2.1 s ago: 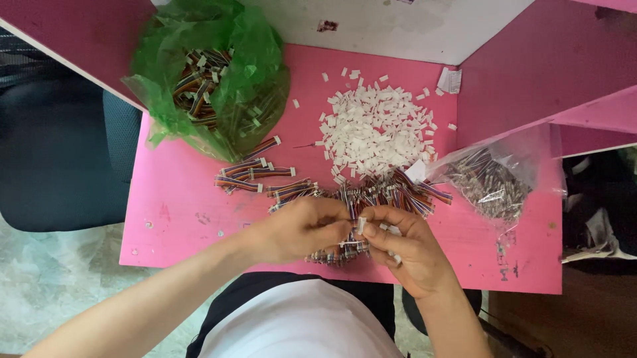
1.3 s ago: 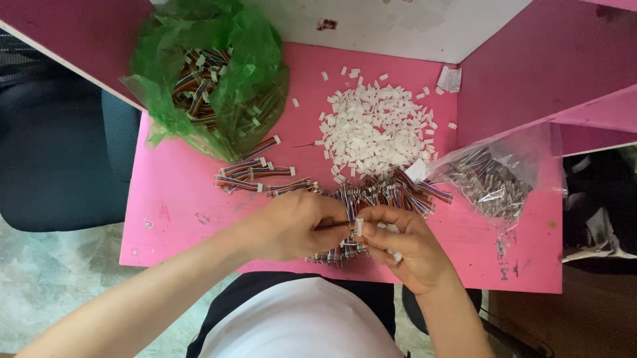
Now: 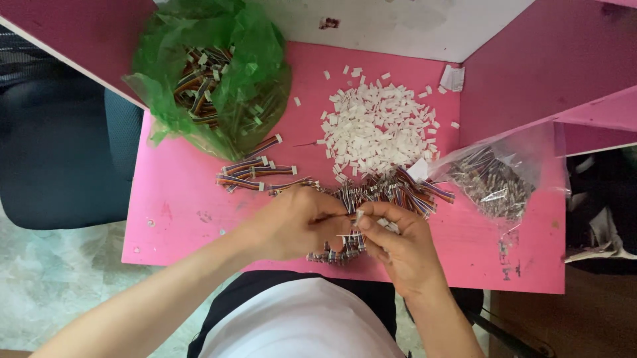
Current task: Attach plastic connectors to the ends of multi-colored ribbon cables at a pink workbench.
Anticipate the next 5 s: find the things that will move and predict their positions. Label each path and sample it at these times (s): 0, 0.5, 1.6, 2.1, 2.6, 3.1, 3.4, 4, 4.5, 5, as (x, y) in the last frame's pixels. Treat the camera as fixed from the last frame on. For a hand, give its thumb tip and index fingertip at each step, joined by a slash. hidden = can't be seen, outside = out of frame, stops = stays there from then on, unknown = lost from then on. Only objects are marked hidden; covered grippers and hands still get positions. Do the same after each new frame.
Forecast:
multi-colored ribbon cable: (344, 218) (341, 217) (351, 211) (344, 214) (251, 162) stops
multi-colored ribbon cable: hidden hidden hidden hidden (398, 215) (409, 218) (381, 206) (357, 210) (355, 219) (350, 237)
white plastic connector: (359, 216) (353, 219) (362, 209) (354, 212) (263, 147) stops
handful of white connectors: (388, 226) (383, 229) (389, 245) (380, 248) (391, 247) (403, 245) (410, 244) (411, 249) (412, 254) (399, 244)
left hand: (350, 227)/(340, 238) (337, 225)/(325, 225) (340, 225)/(342, 214) (338, 226)/(342, 212) (263, 171)/(258, 155) (348, 224)/(344, 221) (376, 220)/(397, 213) (358, 189)/(376, 191) (367, 213)/(375, 222) (360, 239)/(369, 246)
right hand: (367, 223)/(362, 215) (355, 225)/(352, 220) (372, 213)/(360, 204) (362, 217)/(358, 209) (401, 229)/(405, 231) (430, 228)/(423, 236) (405, 220)/(393, 223) (364, 242)/(359, 252) (394, 205)/(375, 203) (390, 219)/(382, 213)

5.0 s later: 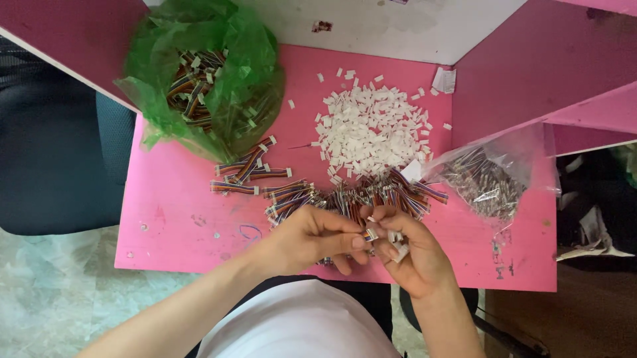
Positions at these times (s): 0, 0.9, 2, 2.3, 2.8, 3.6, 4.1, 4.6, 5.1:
multi-colored ribbon cable: (348, 239) (332, 249) (326, 242) (329, 243) (339, 231) (343, 221) (338, 217) (338, 223) (243, 170)
white plastic connector: hidden (363, 241) (359, 237) (361, 238) (356, 227) (355, 224) (352, 223) (349, 224) (257, 163)
handful of white connectors: (397, 245) (400, 243) (394, 235) (395, 235) (390, 233) (384, 232) (379, 230) (377, 234) hidden
left hand: (358, 240)/(367, 247) (346, 246)/(350, 256) (346, 239)/(342, 251) (346, 241)/(340, 251) (347, 236)/(336, 247) (342, 229)/(337, 237) (335, 225)/(333, 223) (329, 227)/(326, 231) (252, 176)/(254, 161)
right hand: (388, 219)/(379, 214) (377, 244)/(364, 229) (371, 238)/(364, 226) (373, 240)/(364, 227) (359, 236)/(356, 224) (355, 233)/(351, 220) (354, 235)/(351, 223) (345, 230)/(345, 220) (407, 223)/(412, 231)

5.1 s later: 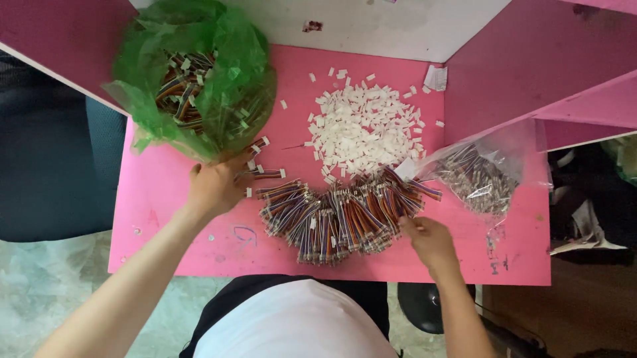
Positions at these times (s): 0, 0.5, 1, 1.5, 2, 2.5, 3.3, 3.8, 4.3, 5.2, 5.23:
multi-colored ribbon cable: (400, 206) (401, 216) (355, 210) (348, 230) (346, 240) (339, 243) (315, 242) (325, 240) (338, 231) (337, 223) (338, 224)
handful of white connectors: hidden hidden hidden (402, 253) (382, 229) (379, 254) (388, 254) (393, 242) (387, 233) (379, 232) (379, 232)
left hand: (246, 177)/(248, 162) (327, 216)/(332, 213) (352, 185)/(370, 187) (364, 220)/(372, 227) (355, 237)/(364, 244) (350, 236)/(356, 247) (338, 237)/(342, 246) (345, 240)/(344, 244) (343, 243)/(337, 251) (329, 230)/(324, 237) (330, 230)/(323, 236)
right hand: (402, 221)/(407, 229) (410, 238)/(405, 245) (365, 240)/(358, 239) (387, 204)/(366, 207) (385, 214)/(361, 202) (366, 234)/(345, 226) (371, 232)/(360, 224) (373, 233)/(361, 225) (359, 233)/(356, 223) (352, 229)/(349, 222) (351, 229)/(349, 221)

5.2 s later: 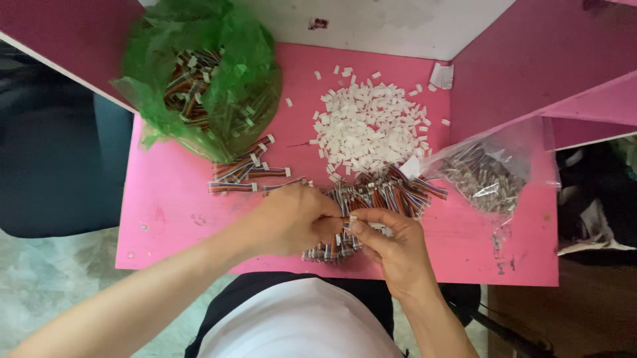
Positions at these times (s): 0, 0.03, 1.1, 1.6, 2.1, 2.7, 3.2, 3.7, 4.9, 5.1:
multi-colored ribbon cable: (339, 220) (340, 220) (235, 186) (233, 191) stops
multi-colored ribbon cable: hidden hidden (425, 192) (431, 200) (390, 211) (351, 227) (356, 222) (343, 228) (322, 245) (324, 243)
white plastic connector: (352, 221) (353, 221) hidden (250, 195) stops
white plastic connector: hidden hidden hidden hidden hidden hidden hidden (364, 212) (368, 234) (368, 233)
handful of white connectors: (382, 230) (382, 230) hidden hidden hidden hidden hidden (388, 232) (402, 254) (404, 255)
left hand: (332, 227)/(326, 235) (332, 228)/(325, 233) (283, 186)/(286, 161) (320, 208)/(328, 195) (378, 232)/(380, 239) (362, 201)/(375, 206) (366, 218)/(376, 228) (352, 219)/(362, 227) (351, 242)/(351, 255) (351, 239)/(350, 252)
right hand: (355, 227)/(352, 220) (354, 227)/(352, 219) (435, 205)/(442, 195) (433, 224)/(440, 219) (391, 239)/(386, 240) (376, 243)/(368, 238) (383, 203)/(371, 205) (387, 211)/(374, 205) (382, 232)/(370, 226) (382, 233)/(370, 226)

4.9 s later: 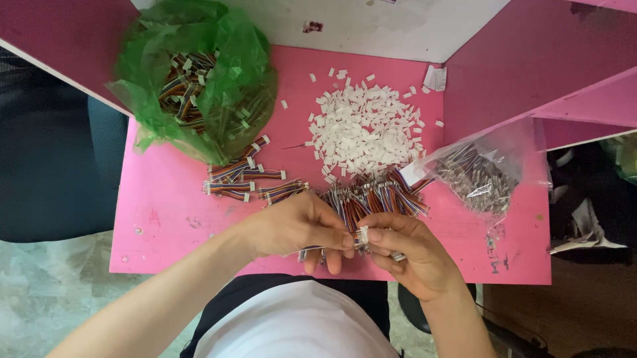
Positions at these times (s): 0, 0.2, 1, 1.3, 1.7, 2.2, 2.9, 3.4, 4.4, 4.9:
multi-colored ribbon cable: (318, 247) (320, 245) (331, 239) (344, 224) (342, 223) (336, 220) (231, 171) (225, 171) stops
multi-colored ribbon cable: hidden hidden hidden hidden hidden hidden (411, 203) (411, 209) (354, 218) (349, 227)
white plastic connector: (363, 236) (364, 234) (361, 233) (356, 222) (354, 223) (348, 224) (289, 195) (246, 174) stops
handful of white connectors: (397, 255) (399, 256) (395, 233) (388, 229) (383, 230) (376, 233) hidden hidden hidden hidden
left hand: (346, 244)/(347, 256) (347, 240)/(346, 254) (347, 242)/(344, 251) (350, 230)/(342, 242) (339, 230)/(330, 239) (330, 228)/(327, 229) (281, 181)/(285, 160) (318, 205)/(323, 195) (358, 200)/(374, 206) (363, 215)/(370, 222)
right hand: (377, 234)/(366, 227) (377, 234)/(366, 228) (374, 233)/(364, 225) (361, 228)/(358, 220) (356, 230)/(354, 219) (347, 230)/(347, 221) (416, 216)/(423, 202) (420, 223)/(425, 223) (374, 242)/(360, 248) (391, 208)/(385, 224)

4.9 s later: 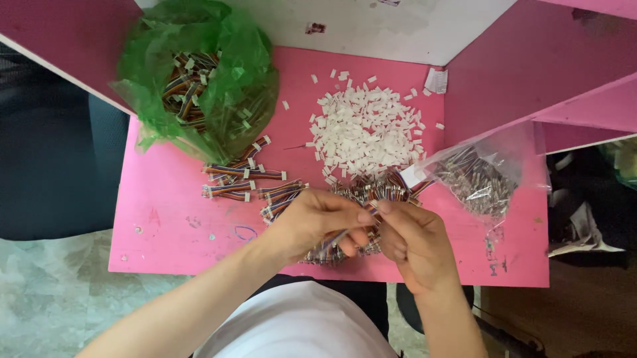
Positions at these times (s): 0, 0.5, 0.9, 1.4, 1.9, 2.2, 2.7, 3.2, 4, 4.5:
multi-colored ribbon cable: (347, 228) (342, 236) (343, 242) (320, 216) (339, 237) (336, 238) (331, 248) (325, 247) (328, 244) (344, 232)
handful of white connectors: hidden (391, 253) (395, 258) (386, 246) (390, 261) (393, 262) (396, 261) (394, 260) (399, 262) (394, 237)
left hand: (362, 216)/(368, 223) (351, 232)/(361, 237) (352, 239)/(361, 245) (335, 203)/(345, 208) (348, 233)/(357, 237) (349, 228)/(358, 233) (344, 244)/(351, 252) (344, 244)/(351, 252) (346, 244)/(346, 252) (343, 240)/(343, 246)
right hand: (390, 209)/(383, 224) (381, 228)/(363, 212) (385, 228)/(361, 222) (383, 223)/(361, 210) (374, 235)/(358, 222) (376, 236)/(366, 237) (380, 235)/(368, 228) (380, 239)/(371, 230) (379, 237)/(367, 225) (364, 239)/(361, 227)

